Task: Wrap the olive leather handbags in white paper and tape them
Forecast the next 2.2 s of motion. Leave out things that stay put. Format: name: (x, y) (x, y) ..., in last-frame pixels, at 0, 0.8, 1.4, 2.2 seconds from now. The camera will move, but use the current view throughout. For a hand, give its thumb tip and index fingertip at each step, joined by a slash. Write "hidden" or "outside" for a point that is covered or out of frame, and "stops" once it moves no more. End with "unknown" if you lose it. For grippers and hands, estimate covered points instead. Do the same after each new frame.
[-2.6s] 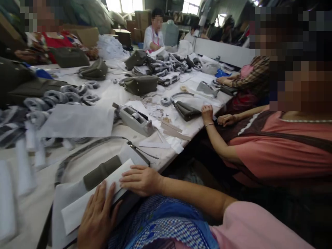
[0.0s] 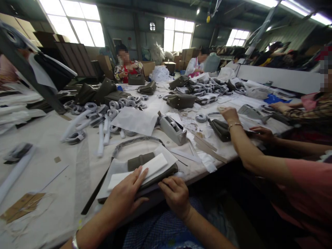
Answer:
olive handbag with white wrapping: (139, 173) (139, 173) (140, 175) (130, 178)
left hand: (143, 193)/(147, 170) (143, 188)/(153, 174) (147, 187)/(158, 173) (145, 187)/(148, 173)
right hand: (163, 186)/(158, 184) (168, 177)/(161, 174) (177, 179)/(181, 164) (162, 177)/(166, 165)

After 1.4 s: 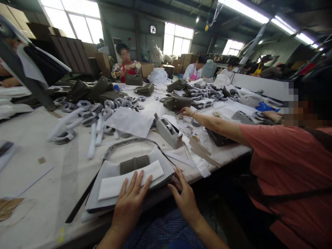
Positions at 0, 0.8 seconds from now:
olive handbag with white wrapping: (132, 180) (121, 183)
left hand: (139, 192)/(151, 178) (138, 192)/(141, 177)
right hand: (171, 184)/(176, 168) (155, 182)/(160, 170)

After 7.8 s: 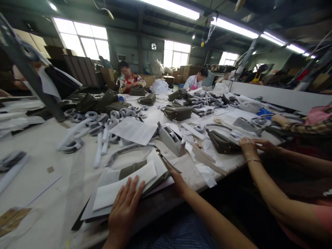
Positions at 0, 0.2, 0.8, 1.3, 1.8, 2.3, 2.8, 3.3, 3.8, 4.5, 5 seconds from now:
olive handbag with white wrapping: (130, 183) (134, 185) (131, 191) (126, 193) (126, 187) (125, 183) stops
strip of translucent tape: hidden hidden hidden hidden (150, 163) (149, 175) (152, 180) stops
left hand: (136, 197)/(143, 183) (139, 199)/(149, 184) (137, 205)/(151, 190) (133, 207)/(147, 192) (133, 200)/(146, 185) (135, 193)/(144, 179) (137, 193)/(145, 179) (151, 196)/(153, 180) (144, 193)/(153, 181) stops
right hand: (162, 178)/(159, 165) (176, 177)/(169, 169) (145, 154)/(151, 157) (145, 154)/(149, 155) (152, 164)/(149, 163) (159, 183)/(149, 185) (160, 189)/(152, 188) (162, 196)/(154, 195) (140, 169)/(139, 162) (157, 181)/(151, 172) (160, 192)/(155, 193)

